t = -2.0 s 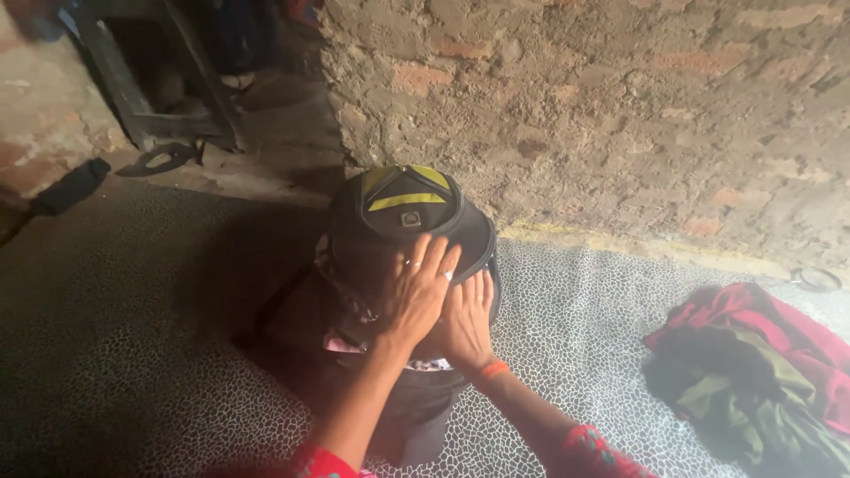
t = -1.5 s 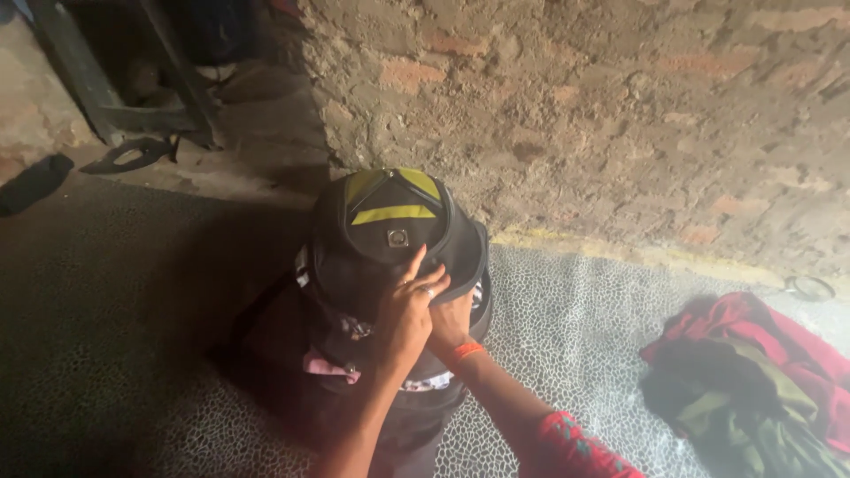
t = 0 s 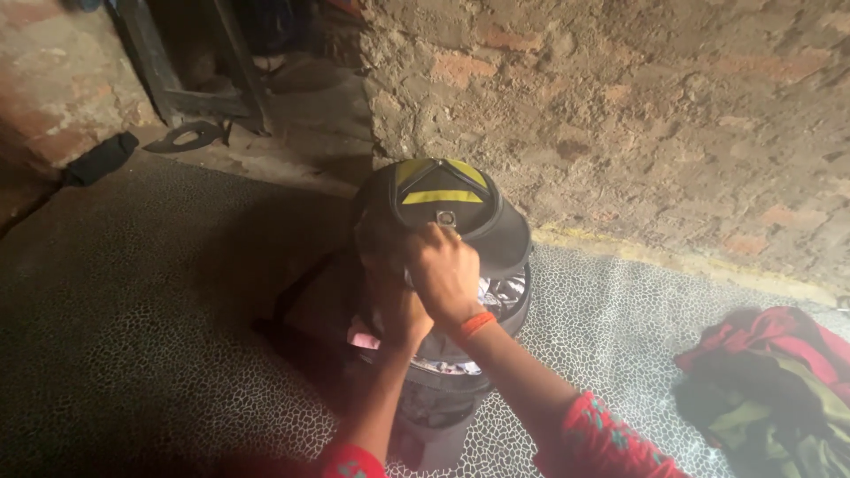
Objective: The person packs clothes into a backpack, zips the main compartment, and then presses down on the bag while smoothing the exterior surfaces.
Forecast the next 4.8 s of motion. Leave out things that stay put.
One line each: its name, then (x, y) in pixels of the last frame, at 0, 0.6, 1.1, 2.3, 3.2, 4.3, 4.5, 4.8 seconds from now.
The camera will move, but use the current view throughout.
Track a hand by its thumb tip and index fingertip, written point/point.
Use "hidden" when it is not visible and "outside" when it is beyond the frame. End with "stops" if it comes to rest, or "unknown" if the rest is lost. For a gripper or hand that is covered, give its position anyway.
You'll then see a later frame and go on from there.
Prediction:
black and yellow backpack: (440, 281) (446, 274) (440, 275) (440, 284) (443, 290) (444, 301) (437, 295) (441, 292)
left hand: (434, 272)/(406, 242) (435, 273)/(424, 256) (450, 279)/(426, 248) (419, 268)/(395, 244) (409, 311)/(391, 291) (431, 237)/(416, 207) (429, 239)/(415, 208) (421, 261)/(411, 219)
right hand: (410, 253)/(416, 248) (419, 271)/(420, 256) (435, 266)/(443, 252) (422, 275)/(407, 228) (384, 307)/(401, 257) (437, 240)/(445, 201) (433, 232)/(443, 197) (410, 237)/(424, 202)

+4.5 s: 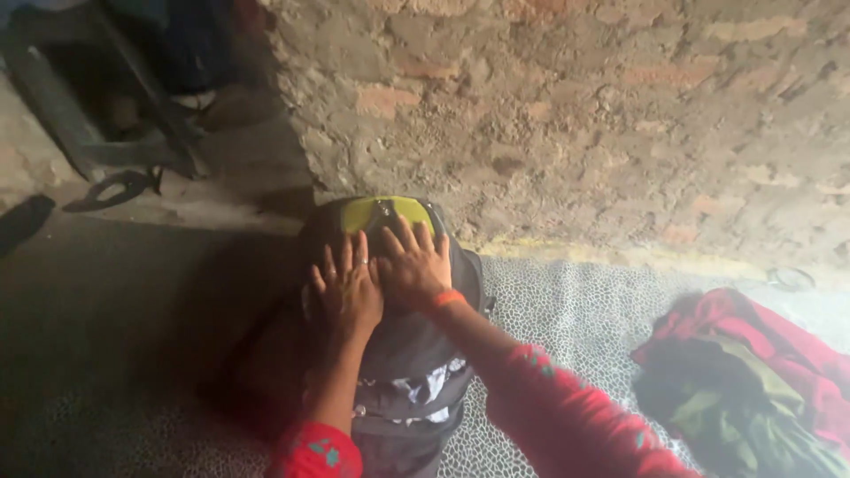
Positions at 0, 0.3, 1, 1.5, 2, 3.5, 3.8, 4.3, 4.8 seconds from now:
left hand: (374, 264)/(356, 235) (370, 287)/(354, 246) (362, 280)/(346, 247) (360, 275)/(342, 243) (357, 239)/(347, 225) (355, 255)/(343, 230) (355, 258)/(344, 234) stops
right hand: (376, 258)/(382, 221) (352, 267)/(364, 228) (348, 245)/(366, 204) (337, 212)/(353, 165) (363, 251)/(373, 214) (353, 222)/(360, 193) (337, 159)/(347, 124) (358, 231)/(371, 200) (362, 261)/(377, 224)

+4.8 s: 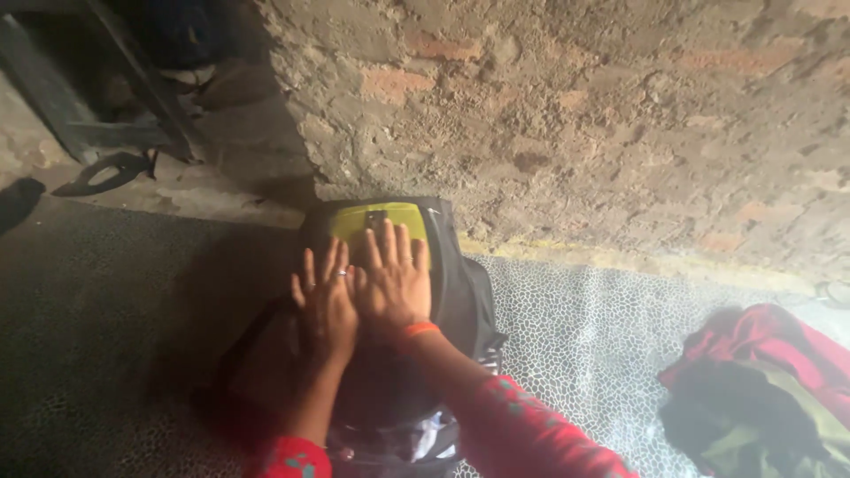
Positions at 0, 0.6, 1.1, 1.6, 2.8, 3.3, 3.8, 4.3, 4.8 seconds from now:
black and yellow backpack: (396, 332) (390, 323) (384, 339) (390, 341) (396, 347) (404, 364) (405, 354) (399, 359) (387, 347)
left hand: (351, 269)/(341, 241) (350, 271)/(339, 242) (349, 271)/(336, 242) (357, 275)/(343, 244) (417, 317)/(409, 276) (418, 416)/(447, 346) (417, 386)/(449, 359) (444, 400)/(444, 343) (426, 385)/(433, 328)
right hand: (356, 269)/(372, 227) (351, 263)/(368, 224) (374, 203)/(377, 183) (384, 309)/(394, 261) (404, 432)/(412, 372) outside/(424, 448) (391, 430)/(405, 376) (472, 431)/(480, 402) (430, 409)/(434, 364)

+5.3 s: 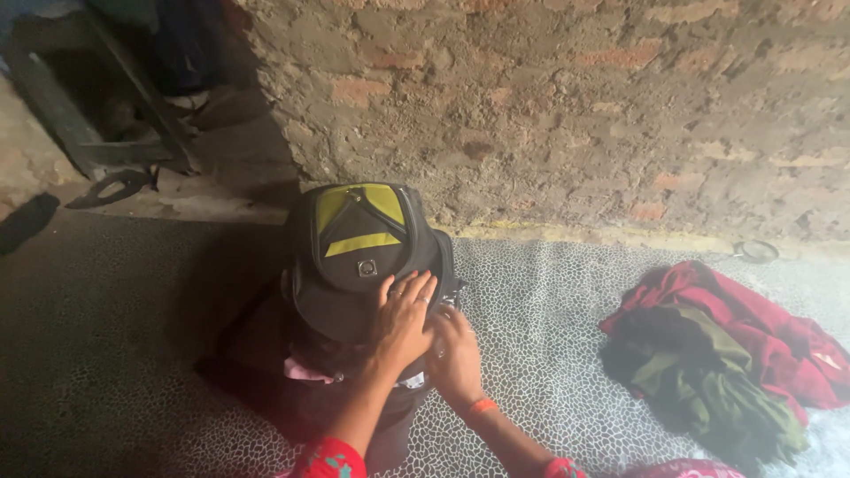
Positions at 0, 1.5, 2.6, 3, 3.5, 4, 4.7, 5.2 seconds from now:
left hand: (426, 322)/(435, 278) (415, 319)/(425, 294) (352, 315)/(369, 287) (354, 331)/(362, 299) (374, 346)/(361, 296) (367, 331)/(366, 288) (388, 326)/(379, 316) (387, 315)/(374, 301)
right hand: (434, 341)/(432, 316) (386, 370)/(398, 321) (383, 338)/(376, 292) (397, 311)/(382, 275) (389, 325)/(391, 275) (389, 320)/(381, 290) (390, 309)/(388, 297) (388, 318)/(388, 316)

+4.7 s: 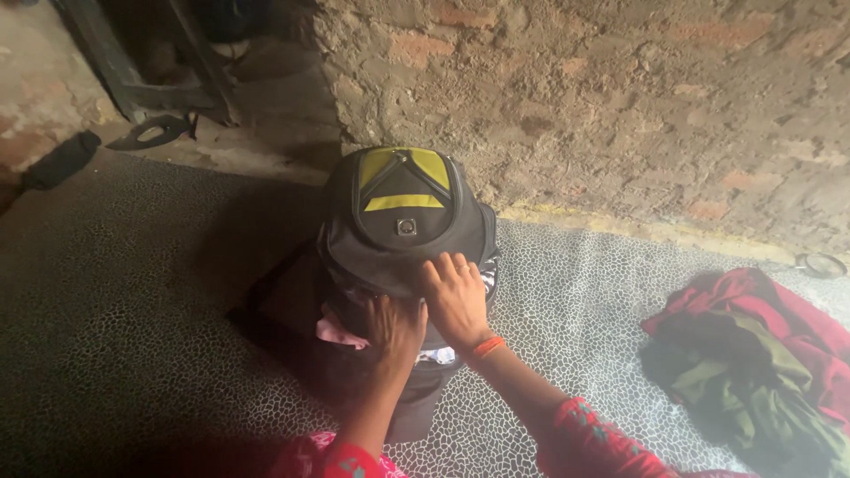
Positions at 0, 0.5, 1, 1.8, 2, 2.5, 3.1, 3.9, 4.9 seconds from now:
left hand: (423, 303)/(415, 291) (420, 290)/(407, 274) (389, 310)/(382, 305) (390, 299)/(398, 276) (389, 296)/(397, 277) (396, 301)/(404, 287) (394, 303)/(386, 279) (346, 240)/(352, 238) (421, 298)/(426, 253)
right hand: (431, 287)/(431, 274) (428, 295)/(428, 294) (424, 300)/(419, 295) (431, 332)/(432, 325) (406, 367)/(406, 335) (394, 316)/(400, 301) (397, 311)/(394, 284) (379, 296)/(363, 248) (385, 341)/(387, 315)

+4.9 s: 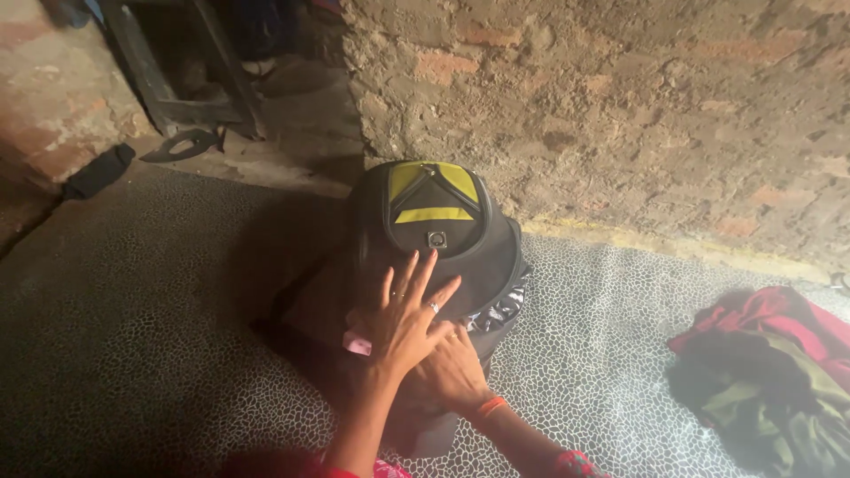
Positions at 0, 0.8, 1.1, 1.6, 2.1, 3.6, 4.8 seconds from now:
black and yellow backpack: (436, 288) (433, 288) (438, 295) (432, 296) (416, 292) (415, 296) (425, 296)
left hand: (450, 321)/(456, 276) (427, 312)/(447, 290) (416, 318)/(442, 290) (412, 312)/(437, 287) (408, 317)/(430, 290) (400, 316)/(420, 286) (425, 352)/(425, 347)
right hand: (412, 363)/(414, 336) (451, 362)/(448, 324) (463, 344)/(468, 336) (488, 315)/(493, 303) (462, 334)/(478, 316) (444, 331)/(446, 329) (402, 441)/(426, 377)

